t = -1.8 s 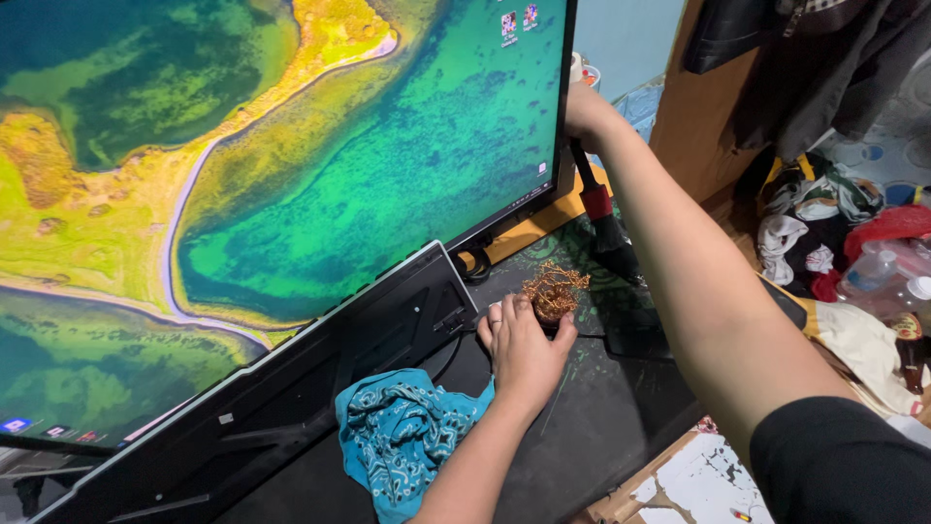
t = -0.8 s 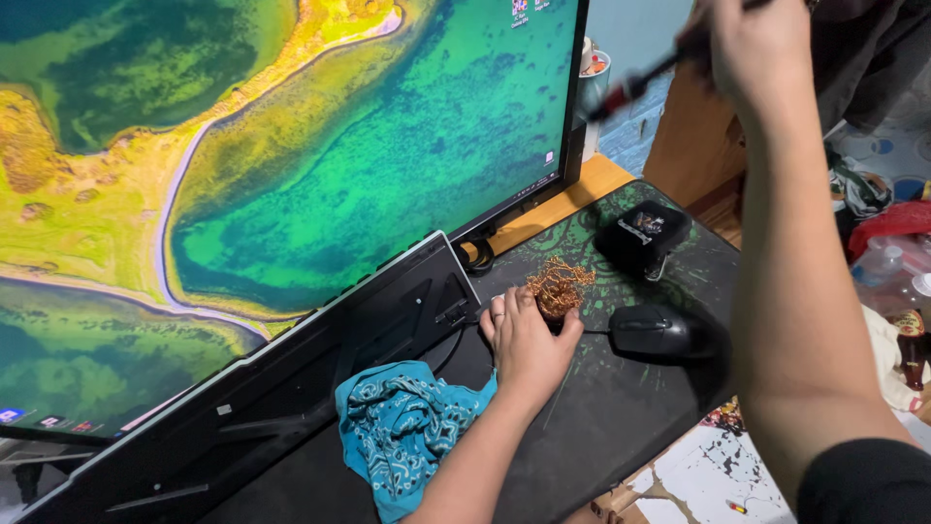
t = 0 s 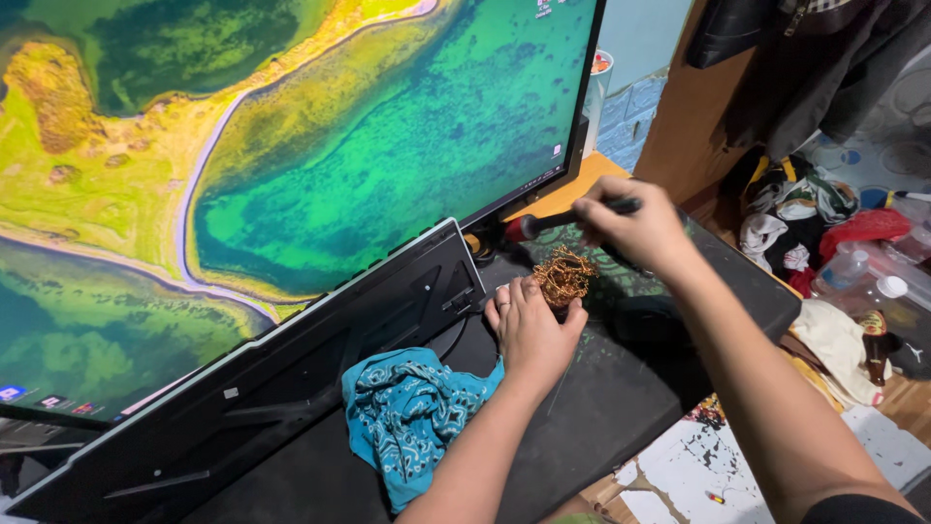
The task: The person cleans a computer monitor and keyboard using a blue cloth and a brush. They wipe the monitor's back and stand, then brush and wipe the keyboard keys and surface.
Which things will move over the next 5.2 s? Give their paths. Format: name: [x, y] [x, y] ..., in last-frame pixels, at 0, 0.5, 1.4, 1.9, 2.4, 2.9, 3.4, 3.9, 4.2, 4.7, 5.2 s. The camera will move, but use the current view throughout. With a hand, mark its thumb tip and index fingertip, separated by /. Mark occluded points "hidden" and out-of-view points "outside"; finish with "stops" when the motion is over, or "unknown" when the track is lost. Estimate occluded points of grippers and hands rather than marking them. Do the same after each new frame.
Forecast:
black brush with red collar: [556, 220] [671, 163] [577, 199] [575, 216] [639, 186] [618, 191] [594, 210] [661, 181] [704, 134] [794, 243] [774, 256]
copper wire tree ornament: [563, 278] [566, 280] [566, 278] [567, 279] [563, 281] [564, 280] [564, 281] [566, 283] [564, 282] [562, 279] [581, 198]
small black pouch with clip: [618, 255] [618, 255] [618, 255] [618, 255] [618, 255] [618, 255] [618, 255] [618, 255] [618, 255] [633, 243] [629, 239]
left hand: [577, 304]/[533, 282] [579, 305]/[533, 283] [579, 302]/[535, 282] [580, 304]/[534, 283] [577, 305]/[530, 282] [577, 304]/[530, 280] [576, 305]/[529, 282] [578, 307]/[531, 284] [578, 306]/[535, 286] [580, 303]/[533, 282] [593, 226]/[560, 209]
right hand: [589, 204]/[594, 214] [652, 145]/[660, 156] [613, 161]/[613, 178] [597, 189]/[601, 206] [645, 189]/[645, 195] [646, 189]/[635, 195] [632, 203]/[621, 209] [643, 158]/[659, 168] [681, 141]/[689, 146] [657, 256]/[624, 226] [646, 259]/[617, 226]

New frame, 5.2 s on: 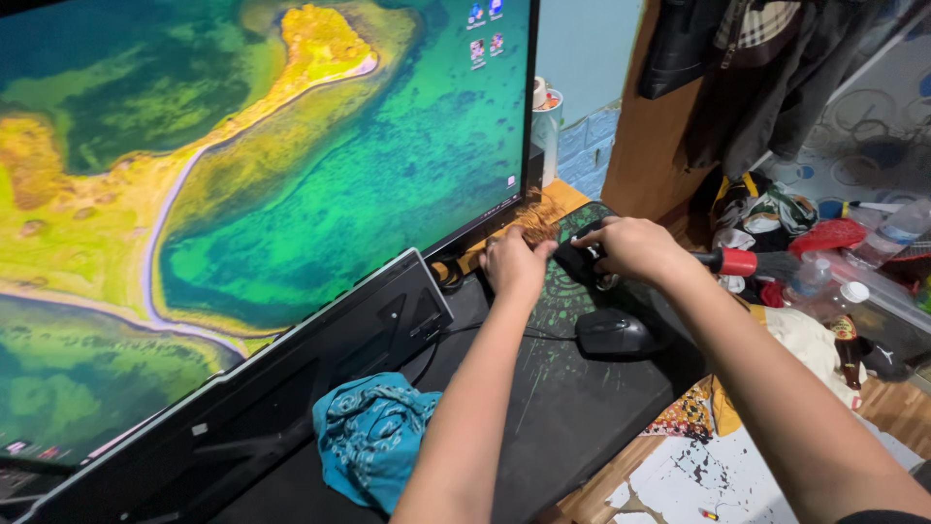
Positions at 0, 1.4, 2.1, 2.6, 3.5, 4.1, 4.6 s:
black brush with red collar: [720, 261] hidden [587, 246] [596, 250] [562, 206] [534, 225] [597, 256]
copper wire tree ornament: [538, 220] [519, 210] stops
small black pouch with clip: [582, 255] [552, 215] stops
computer monitor: [230, 196] [230, 196] [152, 211] [139, 206] [88, 265] stops
left hand: [555, 244]/[523, 231] [413, 360]/[410, 343] outside outside outside outside/[24, 515] outside/[16, 510]
right hand: [606, 272]/[577, 243] [587, 166]/[569, 140] [534, 168]/[517, 143] [542, 174]/[528, 152] [586, 86]/[565, 130] [555, 202]/[586, 217] [628, 211]/[630, 245]

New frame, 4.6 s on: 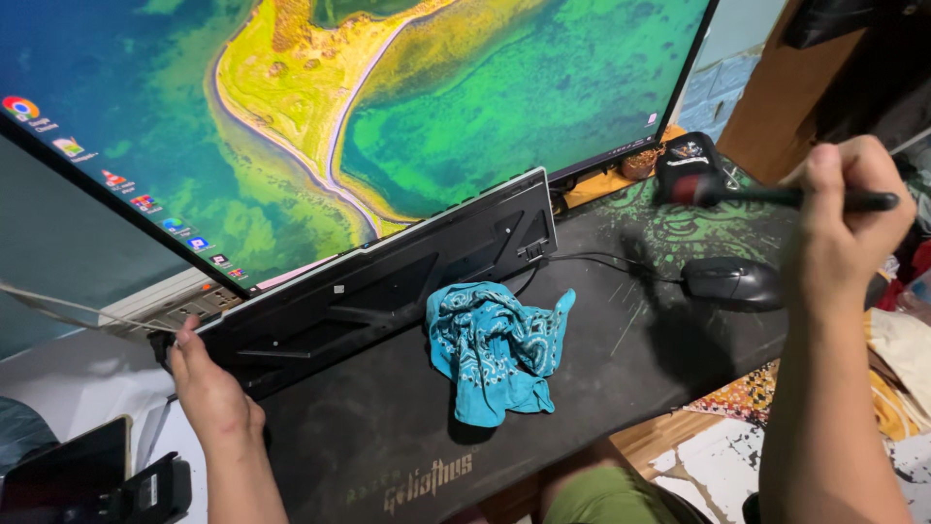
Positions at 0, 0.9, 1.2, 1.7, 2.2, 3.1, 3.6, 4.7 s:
black brush with red collar: [764, 195] [704, 265] [712, 260] [759, 206] [802, 194] [734, 244] [654, 257] [654, 257]
black keyboard: [371, 291] [487, 244] [518, 229] stops
blue patterned cloth: [495, 349] [495, 349] [495, 349] [495, 349] [574, 326] [464, 390] [393, 400] [385, 404]
left hand: [177, 335]/[196, 313] [322, 321]/[291, 305] [372, 295]/[327, 278] [414, 299]/[342, 279] [601, 367]/[596, 342] [510, 431]/[500, 412] [412, 414]/[410, 379] [293, 315]/[267, 304]
right hand: [812, 155]/[801, 192] [647, 189]/[651, 155] [668, 179]/[665, 179] [726, 137]/[711, 118] [824, 179]/[835, 195] [788, 247]/[793, 244] [670, 309]/[671, 315] [405, 458]/[355, 431]

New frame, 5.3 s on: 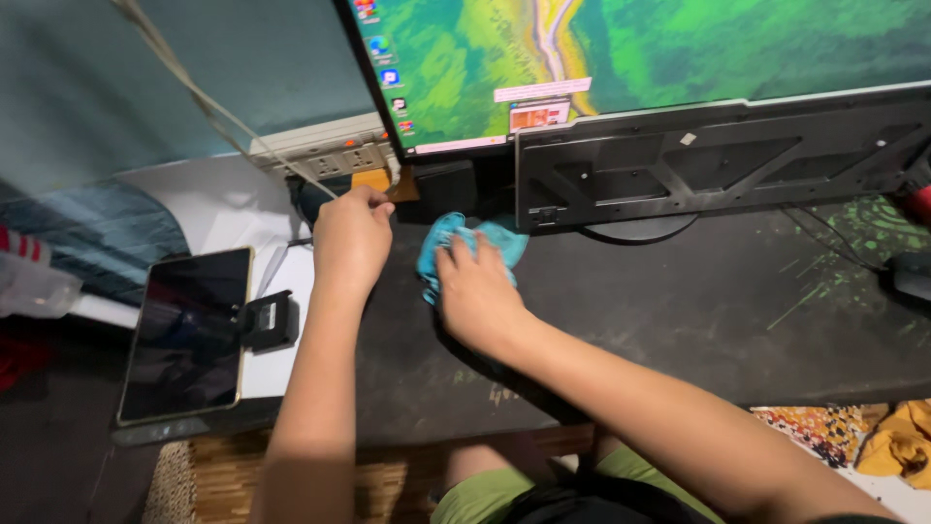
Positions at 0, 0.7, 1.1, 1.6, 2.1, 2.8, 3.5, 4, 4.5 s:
small black pouch with clip: outside outside outside outside outside outside outside outside [818, 26]
blue patterned cloth: [465, 250] [449, 268] [459, 240] [373, 298] [699, 293] [487, 347] [658, 328] [672, 320] [654, 326]
left hand: [391, 205]/[385, 201] [429, 201]/[405, 154] [423, 194]/[407, 147] [427, 198]/[410, 149] [426, 203]/[390, 167] [432, 226]/[413, 219] [662, 366]/[653, 318] [699, 391]/[698, 339] [586, 289]/[553, 232]
right hand: [449, 291]/[441, 246] [452, 321]/[438, 293] [433, 275]/[439, 257] [395, 361]/[355, 334] [691, 342]/[665, 290] [507, 414]/[469, 374] [845, 189]/[843, 172] outside [725, 135]/[767, 111]

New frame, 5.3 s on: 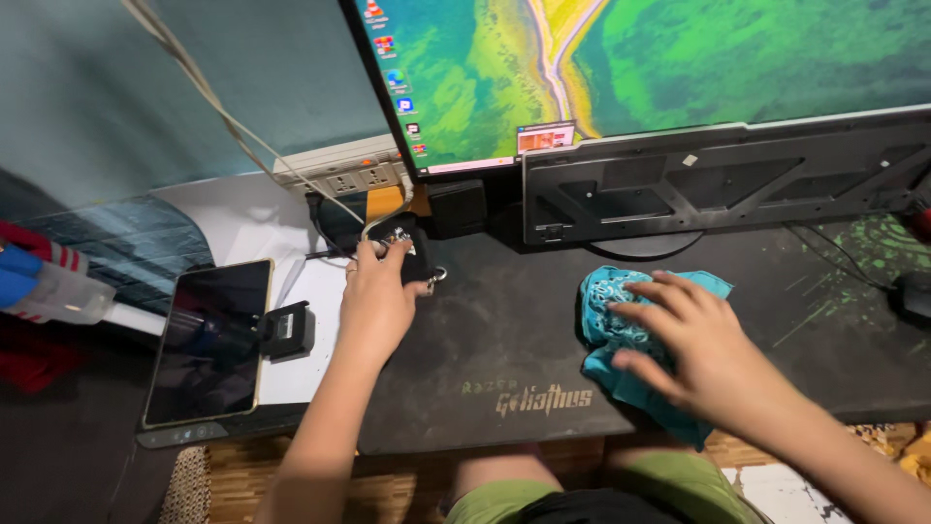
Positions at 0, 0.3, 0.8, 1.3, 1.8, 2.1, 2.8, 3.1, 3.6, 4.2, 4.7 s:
blue patterned cloth: [647, 335] [572, 308] [527, 362] [580, 357] [880, 304] outside [646, 171] [752, 180] [786, 168] [820, 175] [736, 208]
left hand: [417, 286]/[404, 244] [416, 270]/[410, 230] [490, 237]/[476, 202] [532, 217]/[496, 184] [512, 212]/[474, 190] [515, 196]/[488, 182] [523, 182]/[524, 156] [526, 168]/[525, 159] [523, 171]/[525, 163] [526, 181]/[537, 160] [526, 184]/[539, 164]
right hand: [619, 363]/[619, 308] [540, 366]/[537, 310] [552, 429]/[514, 380] [586, 418]/[567, 370] [912, 255]/[904, 237] outside [616, 222]/[605, 184] [651, 194]/[693, 151] [730, 180]/[768, 141] [794, 172]/[843, 142] [710, 209]/[728, 186]

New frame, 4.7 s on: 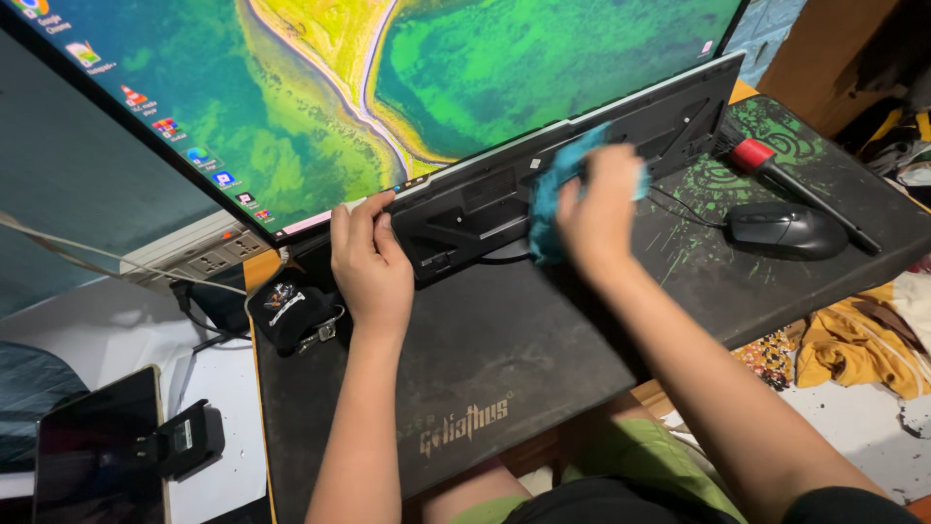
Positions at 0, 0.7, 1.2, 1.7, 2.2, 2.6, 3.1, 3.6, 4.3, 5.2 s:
black brush with red collar: [793, 185] [793, 185] [793, 185] [793, 185] [812, 174] [832, 171] [428, 292] [742, 154] [810, 128] [774, 186]
black keyboard: [560, 175] [560, 172] [566, 174] [565, 190] [554, 189] [535, 192] [534, 191] [534, 194] [539, 191] [542, 191]
blue patterned cloth: [575, 189] [472, 231] [524, 292] [538, 308] stops
left hand: [381, 218]/[387, 196] [381, 214]/[385, 196] [385, 213]/[390, 197] [374, 221]/[377, 206] [358, 229]/[359, 215] [350, 227]/[354, 213] [347, 225]/[348, 211] [352, 225]/[354, 212] stops
right hand: [562, 192]/[567, 169] [453, 243]/[434, 222] [498, 284]/[483, 265] [723, 193]/[733, 185] [836, 196]/[860, 182] [793, 211]/[815, 178] [455, 299]/[468, 283] [745, 156]/[749, 170] [803, 119]/[807, 140] [767, 172]/[770, 189]

